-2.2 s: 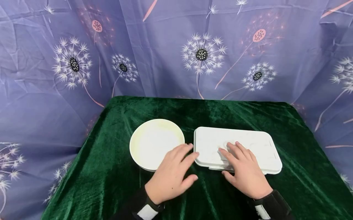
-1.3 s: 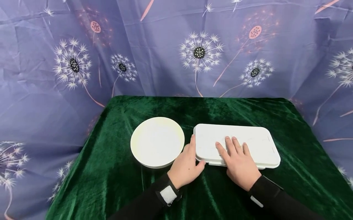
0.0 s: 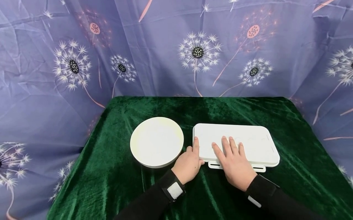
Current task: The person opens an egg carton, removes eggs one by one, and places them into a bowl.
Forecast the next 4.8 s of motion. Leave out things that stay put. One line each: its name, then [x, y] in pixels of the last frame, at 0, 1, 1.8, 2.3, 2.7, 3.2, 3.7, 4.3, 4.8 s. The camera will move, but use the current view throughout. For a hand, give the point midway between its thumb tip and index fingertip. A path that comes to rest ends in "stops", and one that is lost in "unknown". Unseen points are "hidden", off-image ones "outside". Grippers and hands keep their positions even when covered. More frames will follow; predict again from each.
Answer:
white egg carton with hinged lid: [236, 144] [237, 143] [238, 139] [236, 134] [237, 130] [236, 126] [232, 125] [228, 126] [228, 127]
right hand: [221, 155] [233, 158] [238, 146] [238, 123] [233, 106] [230, 93] [229, 91] [224, 114] [223, 119]

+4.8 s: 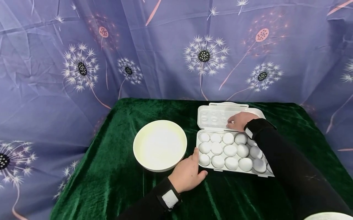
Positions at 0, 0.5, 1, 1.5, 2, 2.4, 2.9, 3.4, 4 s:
white egg: [204, 137] [204, 137] [204, 137] [204, 137] [203, 138] [204, 138] [197, 134] [187, 134] [175, 135]
left hand: [203, 159] [204, 163] [205, 163] [178, 143] [181, 138] [197, 138] [196, 135] [190, 135] [177, 137]
right hand: [229, 124] [228, 125] [215, 127] [207, 138] [204, 140] [205, 139] [199, 134] [186, 132] [184, 131]

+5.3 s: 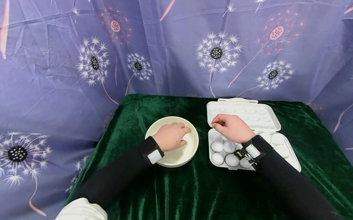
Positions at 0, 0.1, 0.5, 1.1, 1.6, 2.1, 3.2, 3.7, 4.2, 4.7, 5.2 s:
white egg: hidden [226, 136] [226, 136] [224, 135] [224, 136] [225, 132] [200, 132] [196, 134] [184, 129] [174, 133] [173, 134]
left hand: [190, 137] [193, 137] [202, 140] [203, 141] [203, 143] [202, 140] [204, 133] [202, 135] [190, 129] [175, 130] [176, 137]
right hand: [215, 125] [218, 125] [225, 128] [225, 136] [225, 138] [225, 135] [202, 127] [198, 129] [201, 128] [202, 130] [201, 132]

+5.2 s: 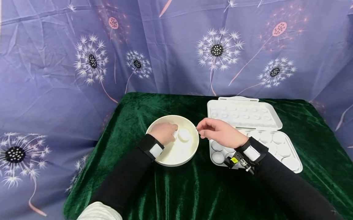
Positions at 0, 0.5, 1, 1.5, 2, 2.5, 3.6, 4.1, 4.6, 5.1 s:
white egg: hidden hidden [240, 136] [238, 136] [238, 136] [240, 131] [203, 135] [198, 134] [190, 139] [190, 145]
left hand: [176, 137] [183, 132] [206, 144] [209, 149] [207, 150] [206, 147] [207, 135] [202, 135] [193, 140] [192, 146]
right hand: [201, 131] [211, 130] [237, 126] [238, 132] [238, 136] [238, 129] [206, 132] [208, 130] [212, 131] [213, 132]

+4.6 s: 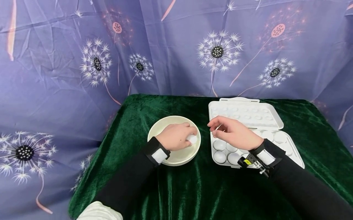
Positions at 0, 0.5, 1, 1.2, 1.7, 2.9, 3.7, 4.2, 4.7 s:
white egg: hidden hidden hidden hidden [253, 136] [252, 135] [218, 132] [209, 136] [204, 135]
left hand: [195, 140] [194, 146] [193, 141] [197, 139] [210, 141] [212, 145] [216, 137] [216, 137] [209, 134]
right hand: [213, 130] [214, 131] [219, 130] [226, 129] [246, 128] [254, 134] [220, 131] [213, 133] [211, 132]

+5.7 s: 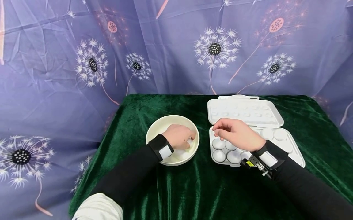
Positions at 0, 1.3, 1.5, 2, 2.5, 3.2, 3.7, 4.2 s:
white egg: [267, 134] [267, 134] [267, 134] [263, 134] [263, 132] [221, 133] [210, 135] [199, 134]
left hand: [191, 143] [212, 140] [214, 142] [216, 142] [215, 141] [216, 139] [215, 136] [202, 137]
right hand: [218, 131] [259, 127] [263, 130] [265, 133] [263, 130] [224, 132] [214, 133] [213, 131]

